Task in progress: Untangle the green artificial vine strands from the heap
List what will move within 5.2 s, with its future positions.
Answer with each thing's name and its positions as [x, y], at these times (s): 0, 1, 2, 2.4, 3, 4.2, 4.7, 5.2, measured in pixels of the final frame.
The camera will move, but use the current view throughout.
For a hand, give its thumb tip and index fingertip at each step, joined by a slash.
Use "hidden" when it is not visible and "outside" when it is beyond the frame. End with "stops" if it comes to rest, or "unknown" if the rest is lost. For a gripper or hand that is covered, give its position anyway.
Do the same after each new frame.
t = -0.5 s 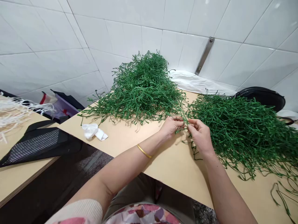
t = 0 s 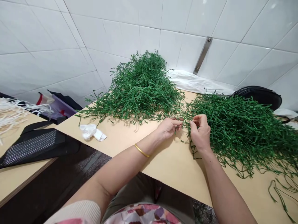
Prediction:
small bunch of green vine strands: [184, 123] [184, 121] [181, 126] [168, 114] [177, 119] [178, 121] [182, 126] [181, 125]
left hand: [184, 123]/[183, 120] [183, 121]/[186, 118] [185, 120]/[182, 121] [169, 104]/[167, 106] [179, 113]/[176, 119] [178, 114]/[175, 119] [184, 118]/[181, 123] [182, 121]/[179, 122]
right hand: [193, 122]/[192, 121] [190, 123]/[186, 121] [188, 123]/[187, 121] [175, 138]/[171, 135] [181, 119]/[181, 112] [184, 127]/[181, 120] [187, 121]/[185, 126] [187, 123]/[183, 124]

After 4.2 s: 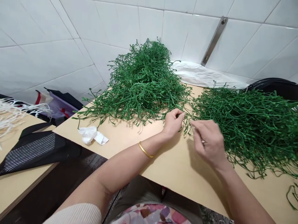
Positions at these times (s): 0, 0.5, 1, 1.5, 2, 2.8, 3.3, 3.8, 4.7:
small bunch of green vine strands: [187, 122] [191, 127] [190, 126] [187, 125] [188, 127] [193, 131] [198, 132] [188, 125] [195, 128]
left hand: [186, 114]/[184, 119] [195, 119]/[190, 125] [191, 121]/[188, 123] [190, 118]/[188, 121] [193, 123]/[190, 126] [199, 124]/[192, 127] [198, 123]/[193, 126] [193, 122]/[191, 121] [196, 125]/[198, 125]
right hand: [195, 129]/[191, 121] [197, 122]/[195, 127] [197, 124]/[192, 125] [192, 126]/[188, 117] [192, 125]/[191, 127] [199, 123]/[197, 130] [214, 123]/[215, 136] [240, 119]/[228, 115] [200, 124]/[195, 123]

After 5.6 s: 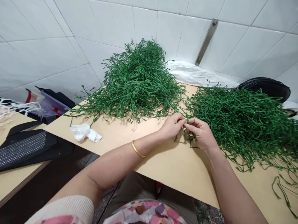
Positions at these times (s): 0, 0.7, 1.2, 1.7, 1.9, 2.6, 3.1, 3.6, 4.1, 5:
small bunch of green vine strands: [185, 131] [185, 132] [180, 127] [181, 125] [182, 125] [184, 126] [183, 128] [179, 131] stops
left hand: [186, 120]/[184, 125] [187, 121]/[185, 122] [182, 127]/[182, 125] [184, 120]/[181, 121] [185, 120]/[183, 121] [187, 119]/[187, 119] [188, 117]/[188, 122] [190, 119]/[187, 121] [186, 118]/[177, 126] [195, 123]/[183, 131]
right hand: [184, 124]/[187, 126] [183, 127]/[185, 125] [184, 127]/[184, 130] [187, 123]/[183, 119] [187, 121]/[188, 122] [187, 120]/[187, 120] [184, 121]/[183, 125] [184, 123]/[182, 127] [184, 124]/[182, 128] [188, 128]/[187, 135]

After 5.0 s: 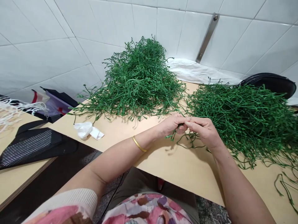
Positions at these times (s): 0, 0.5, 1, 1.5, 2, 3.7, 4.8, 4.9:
small bunch of green vine strands: [179, 130] [181, 120] [178, 126] [179, 129] [182, 127] [175, 130] stops
left hand: [194, 120]/[183, 128] [179, 105]/[181, 112] [183, 110]/[190, 115] [186, 110]/[195, 114] [188, 119]/[183, 119] [178, 114]/[176, 114] [185, 115]/[186, 116] [185, 116]/[184, 117]
right hand: [187, 125]/[186, 132] [192, 123]/[190, 119] [181, 121]/[177, 120] [179, 123]/[179, 125] [186, 119]/[187, 120] [176, 131]/[178, 139] [178, 123]/[177, 128] [178, 124]/[179, 130]

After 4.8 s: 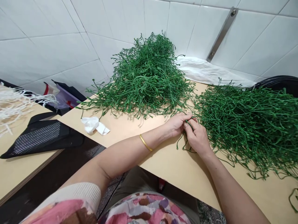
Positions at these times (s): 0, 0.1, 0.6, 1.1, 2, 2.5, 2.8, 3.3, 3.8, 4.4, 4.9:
small bunch of green vine strands: [184, 129] [183, 129] [185, 128] [186, 132] [181, 114] [176, 121] [170, 124] [168, 135] [161, 131] [167, 129] [171, 129]
left hand: [193, 116]/[194, 118] [193, 117]/[192, 118] [191, 111]/[191, 115] [197, 118]/[194, 120] [183, 103]/[182, 104] [184, 99]/[183, 100] [179, 112]/[182, 106] [184, 128]/[183, 123] [175, 120]/[175, 118] [180, 124]/[184, 122] [185, 113]/[179, 110]
right hand: [185, 124]/[184, 129] [185, 125]/[187, 132] [190, 129]/[190, 135] [207, 118]/[203, 116] [195, 125]/[193, 124] [177, 137]/[179, 131] [194, 125]/[195, 125] [205, 124]/[200, 119] [176, 143]/[180, 139] [184, 134]/[182, 133] [206, 124]/[200, 122]

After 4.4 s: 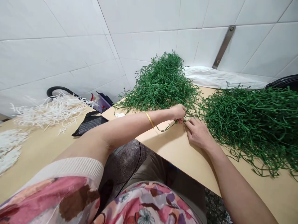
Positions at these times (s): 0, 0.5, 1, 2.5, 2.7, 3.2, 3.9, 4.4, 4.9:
small bunch of green vine strands: [172, 123] [175, 123] [175, 124] [180, 122] [181, 123] [181, 123] [180, 124] [180, 124] [179, 127]
left hand: [184, 120]/[185, 117] [187, 110]/[182, 108] [187, 111]/[183, 111] [188, 119]/[187, 114] [187, 121]/[187, 115] [187, 122]/[186, 116] [190, 116]/[186, 115] [193, 116]/[184, 119] [192, 116]/[186, 121]
right hand: [187, 128]/[186, 128] [202, 117]/[198, 116] [195, 119]/[191, 116] [191, 120]/[188, 117] [190, 122]/[186, 118] [190, 124]/[186, 120] [190, 120]/[188, 123] [193, 117]/[191, 119] [192, 119]/[189, 122]

